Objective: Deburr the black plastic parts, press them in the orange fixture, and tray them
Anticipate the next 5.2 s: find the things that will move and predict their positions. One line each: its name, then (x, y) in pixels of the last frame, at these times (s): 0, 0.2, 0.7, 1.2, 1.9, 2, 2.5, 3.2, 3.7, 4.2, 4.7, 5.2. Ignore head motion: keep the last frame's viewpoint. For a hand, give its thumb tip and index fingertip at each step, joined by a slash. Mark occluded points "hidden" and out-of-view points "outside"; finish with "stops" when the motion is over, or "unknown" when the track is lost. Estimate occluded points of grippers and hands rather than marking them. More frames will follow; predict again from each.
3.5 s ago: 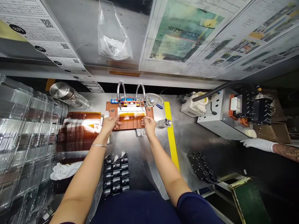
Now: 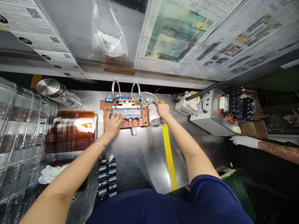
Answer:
long black plastic part: (127, 113) (127, 112) (127, 134) (103, 162) (114, 185) (109, 196) (100, 202) (93, 202) (89, 206) hidden hidden hidden
small folded white wipe: (136, 131) (136, 131) (137, 134) (137, 138) (100, 183) (123, 158) (127, 157) (135, 136) (136, 130) stops
left hand: (124, 120)/(125, 116) (123, 119)/(123, 116) (117, 140)/(111, 132) (102, 180)/(92, 176) outside/(100, 197) outside/(103, 200) outside/(86, 216) outside outside unknown
right hand: (156, 105)/(154, 102) (156, 101)/(155, 98) (141, 136)/(140, 125) (126, 155)/(126, 148) (107, 196)/(104, 183) (116, 182)/(116, 168) (123, 177)/(122, 163) (135, 142)/(138, 133) (131, 132)/(137, 127) (139, 146)/(141, 138) (70, 166)/(65, 152) (74, 160)/(74, 158)

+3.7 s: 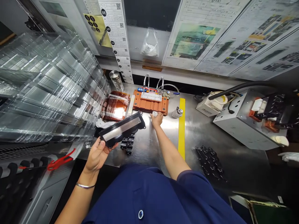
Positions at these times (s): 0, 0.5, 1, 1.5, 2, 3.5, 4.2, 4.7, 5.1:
long black plastic part: (122, 129) outside (5, 81) (5, 81) (5, 81) hidden hidden hidden hidden
amber film strip: hidden hidden hidden (116, 109) (116, 106) (154, 120) (161, 114) (157, 113) (155, 101)
left hand: (106, 140)/(109, 134) outside (58, 123)/(57, 106) (96, 114)/(102, 118) (114, 115)/(116, 114) (114, 110)/(113, 107) (167, 98)/(168, 99) (178, 97)/(179, 97) (148, 100)/(145, 104)
right hand: (151, 114)/(157, 112) (156, 123)/(158, 120) (112, 120)/(112, 112) (115, 117)/(114, 117) (112, 114)/(114, 113) (156, 122)/(156, 124) (160, 123)/(157, 123) (160, 117)/(157, 118) (166, 102)/(166, 104)

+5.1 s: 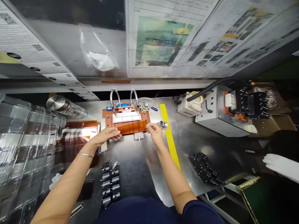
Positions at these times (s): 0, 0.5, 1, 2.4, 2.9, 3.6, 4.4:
long black plastic part: (116, 182) (116, 182) (116, 182) hidden (125, 128) (127, 118) (129, 166)
amber film strip: (132, 128) (126, 119) (126, 119) (126, 119) (126, 119) hidden hidden
left hand: (121, 131)/(120, 134) (113, 123)/(111, 124) (113, 122)/(111, 123) (103, 135)/(103, 136) (122, 135)/(124, 131) (122, 126)/(124, 123) (111, 193)/(116, 190)
right hand: (147, 125)/(146, 125) (138, 119)/(140, 122) (139, 118)/(141, 121) unknown

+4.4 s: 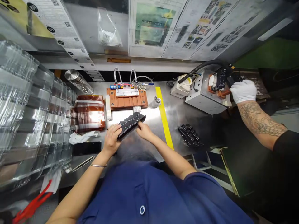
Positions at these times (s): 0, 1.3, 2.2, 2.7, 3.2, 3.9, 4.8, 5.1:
long black plastic part: (131, 124) (120, 142) (111, 150) (107, 146) (108, 151) (107, 147) (123, 152) (121, 158)
small folded white wipe: (137, 110) (109, 140) (119, 121) (126, 126) (120, 128) (137, 109) (137, 112) (137, 112)
left hand: (119, 135)/(122, 130) (98, 151)/(108, 145) (88, 155)/(106, 143) (77, 160)/(98, 143) (80, 163)/(96, 146) (76, 158)/(96, 151) (87, 147)/(101, 144) (84, 152)/(100, 149)
right hand: (136, 130)/(133, 127) (116, 142)/(114, 131) (119, 135)/(118, 124) (126, 141)/(123, 131) (124, 134)/(122, 124) (133, 110)/(139, 107) (145, 133)/(139, 125) (145, 139)/(139, 129)

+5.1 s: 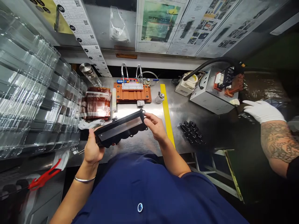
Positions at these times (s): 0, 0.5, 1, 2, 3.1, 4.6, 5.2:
long black plastic part: (121, 129) (121, 131) (122, 132) (122, 130) (106, 139) (99, 132) (104, 129)
small folded white wipe: (141, 103) (141, 103) (141, 103) (141, 103) (136, 104) (128, 111) (114, 108)
left hand: (91, 127)/(104, 127) (90, 131)/(105, 130) (93, 131)/(111, 132) (110, 135)/(114, 134) (101, 150)/(102, 146) (84, 142)/(92, 140) (87, 133)/(98, 131)
right hand: (144, 120)/(140, 114) (143, 120)/(139, 115) (144, 119)/(140, 119) (143, 117)/(138, 120) (134, 108)/(137, 103) (133, 110)/(125, 112) (114, 118)/(113, 110)

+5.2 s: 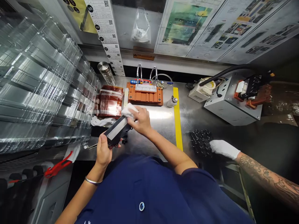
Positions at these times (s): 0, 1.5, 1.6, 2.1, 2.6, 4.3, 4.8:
long black plastic part: (118, 131) (115, 130) (113, 130) (112, 129) (114, 128) (134, 188) (175, 217)
small folded white wipe: (129, 111) (153, 111) (153, 111) (151, 108) stops
red air blow gun: (57, 167) (57, 167) (57, 167) (57, 167) (57, 167) hidden (142, 193)
left hand: (103, 135)/(112, 132) (93, 136)/(107, 134) (94, 136)/(107, 134) (92, 136)/(105, 134) (90, 136)/(104, 134) unknown
right hand: (128, 120)/(127, 112) (158, 110)/(150, 111) (157, 109)/(152, 111) (150, 109)/(153, 108) (147, 107)/(151, 106) (144, 197)/(147, 195) outside

